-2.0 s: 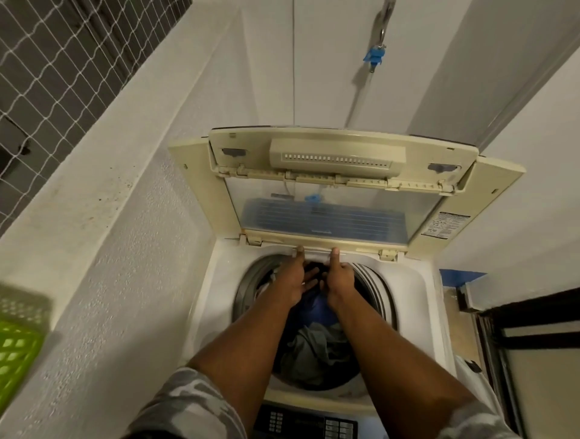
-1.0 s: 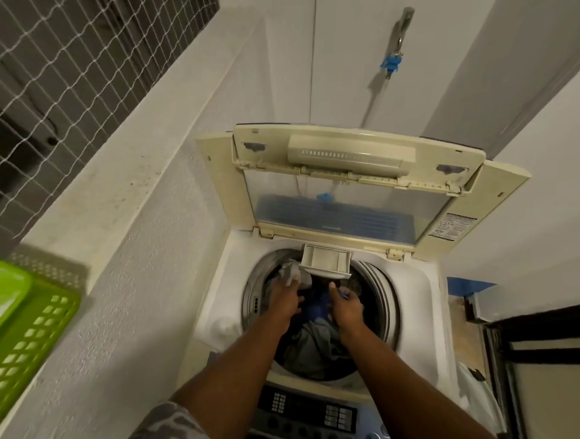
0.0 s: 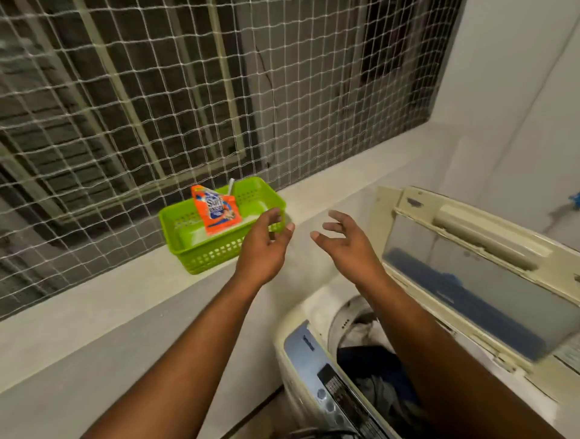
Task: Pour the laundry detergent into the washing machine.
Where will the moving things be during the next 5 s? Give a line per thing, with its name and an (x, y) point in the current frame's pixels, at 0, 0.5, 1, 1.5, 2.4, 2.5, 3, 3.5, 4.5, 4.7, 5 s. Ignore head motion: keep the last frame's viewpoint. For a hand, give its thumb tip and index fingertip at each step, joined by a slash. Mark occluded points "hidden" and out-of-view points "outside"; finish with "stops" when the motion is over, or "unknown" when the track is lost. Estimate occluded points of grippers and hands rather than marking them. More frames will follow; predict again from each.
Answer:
orange Surf Excel detergent packet: (216, 209) (216, 209) (221, 210) (233, 171) (438, 274) (440, 287) (435, 299) (426, 300) (428, 291) (429, 293) (425, 290)
small metal spoon: (230, 188) (230, 188) (234, 189) (253, 151) (470, 280) (469, 298) (465, 305) (451, 299) (456, 283) (453, 285) (448, 280)
left hand: (292, 223)/(282, 209) (195, 206)/(192, 211) (204, 227)/(197, 214) (215, 174)/(211, 178) (417, 263)/(420, 263) (420, 274)/(423, 274) (429, 300)/(423, 292) (421, 304)/(421, 298) (430, 300)/(432, 294) (424, 301)/(426, 297) (434, 306)/(427, 301)
right hand: (312, 230)/(327, 211) (223, 195)/(233, 189) (237, 209)/(241, 209) (253, 172)/(258, 177) (451, 293)/(452, 300) (451, 307)/(452, 314) (453, 310)/(455, 321) (456, 298)/(455, 302) (456, 283)/(464, 287) (449, 284)/(457, 293) (444, 282)/(452, 286)

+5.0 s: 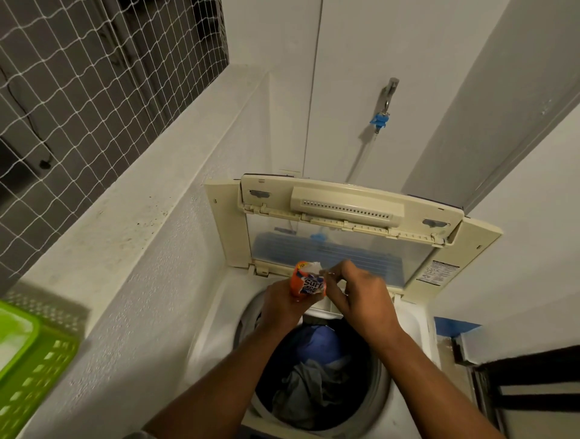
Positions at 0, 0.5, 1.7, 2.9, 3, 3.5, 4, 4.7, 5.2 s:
orange Surf Excel detergent packet: (308, 281) (312, 279) (310, 285) (295, 288) (298, 289) (308, 289) (312, 291) (288, 283) (298, 292)
small metal spoon: (329, 272) (331, 269) (346, 275) (342, 278) (337, 277) (327, 283) (338, 281) (338, 280) (335, 277)
left hand: (323, 295)/(315, 290) (322, 283)/(315, 279) (319, 295)/(310, 291) (305, 294)/(298, 294) (309, 297)/(303, 294) (320, 295)/(312, 292) (321, 298)/(311, 297) (300, 292)/(291, 287) (312, 312)/(307, 296)
right hand: (327, 278)/(335, 278) (331, 270)/(341, 275) (356, 274)/(359, 278) (365, 281)/(366, 290) (358, 280)/(364, 291) (321, 287)/(328, 291) (338, 285)/(345, 291) (358, 281)/(361, 289) (356, 277)/(358, 281)

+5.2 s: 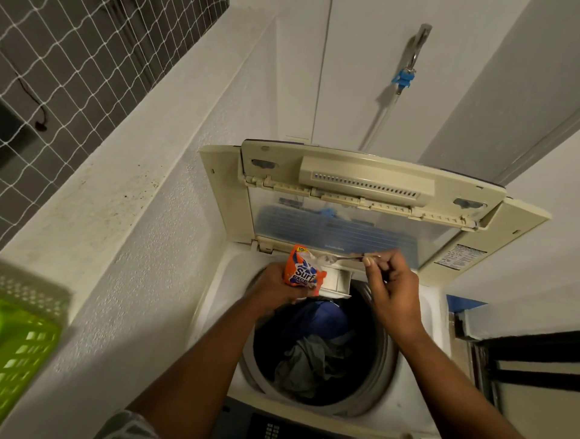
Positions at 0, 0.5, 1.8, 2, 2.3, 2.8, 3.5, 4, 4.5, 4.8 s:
orange Surf Excel detergent packet: (304, 272) (311, 271) (313, 270) (310, 269) (299, 261) (297, 258) (302, 262) (292, 279) (251, 306) (126, 332)
small metal spoon: (346, 259) (336, 261) (349, 265) (351, 264) (351, 265) (346, 268) (339, 257) (333, 266) (283, 280) (179, 283)
left hand: (318, 294)/(313, 277) (311, 258)/(315, 280) (308, 250)/(305, 269) (302, 249)/(301, 266) (285, 245)/(290, 258) (283, 248)/(287, 258) (284, 262)/(289, 270) (272, 284)/(282, 285) (220, 311)/(238, 308) (48, 367)/(108, 355)
right hand: (369, 260)/(371, 265) (345, 259)/(349, 265) (362, 264)/(365, 270) (372, 263)/(372, 268) (378, 267)/(378, 273) (360, 270)/(363, 278) (359, 257)/(366, 271) (361, 269)/(360, 275) (287, 290)/(283, 287) (163, 354)/(165, 327)

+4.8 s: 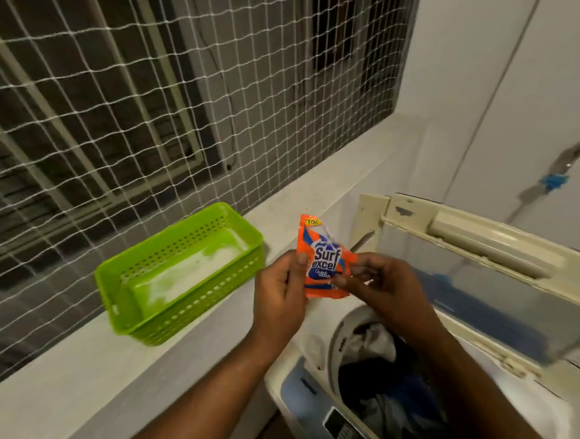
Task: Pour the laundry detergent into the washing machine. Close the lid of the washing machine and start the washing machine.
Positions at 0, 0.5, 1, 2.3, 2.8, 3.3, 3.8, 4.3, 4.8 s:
orange Surf Excel detergent packet: (324, 259) (182, 231) (176, 252) (182, 260) stops
small metal spoon: (361, 243) (199, 195) (188, 225) stops
white detergent dispenser drawer: (429, 336) (429, 336) (429, 336) (429, 336) (429, 336) (431, 328) (431, 325) (441, 326) (441, 326)
left hand: (301, 253)/(316, 264) (155, 230)/(159, 234) (150, 255)/(142, 261) (389, 316)/(399, 324) (410, 354)/(399, 351) (415, 340)/(412, 317) (408, 333)/(411, 313) (476, 222)/(483, 194) (476, 223)/(469, 224)
right hand: (338, 278)/(340, 267) (199, 226)/(213, 229) (195, 244)/(202, 239) (435, 365)/(437, 369) (413, 369)/(424, 363) (413, 348)/(450, 337) (418, 353)/(446, 339) (521, 231)/(544, 215) (510, 238)/(529, 251)

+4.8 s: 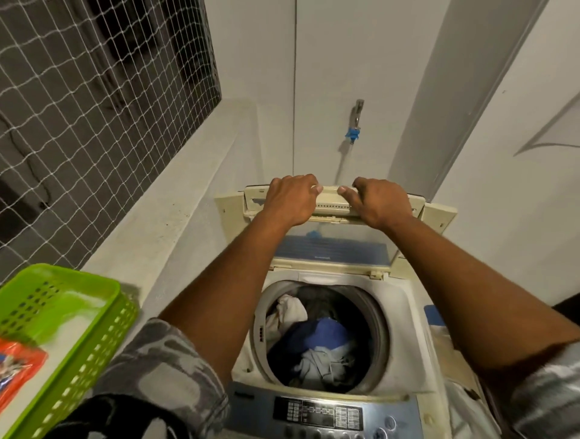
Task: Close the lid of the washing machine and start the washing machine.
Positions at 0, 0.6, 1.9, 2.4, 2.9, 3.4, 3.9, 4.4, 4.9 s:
folding washing machine lid with window: (333, 228) (329, 275) (321, 316) stops
left hand: (317, 184)/(313, 185) (312, 309)/(309, 298) (274, 391)/(283, 366) stops
right hand: (341, 187)/(355, 191) (343, 315)/(355, 308) outside/(396, 438) outside/(388, 422) outside outside/(307, 430) outside/(306, 431) outside outside

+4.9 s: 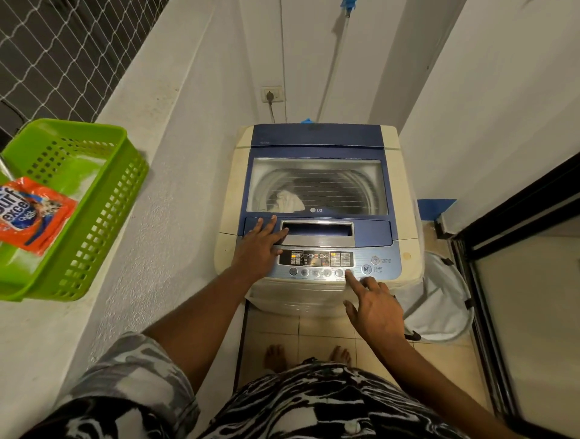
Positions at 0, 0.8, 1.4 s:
right hand: (346, 302)/(351, 271) (360, 296)/(367, 269) (358, 283)/(362, 291)

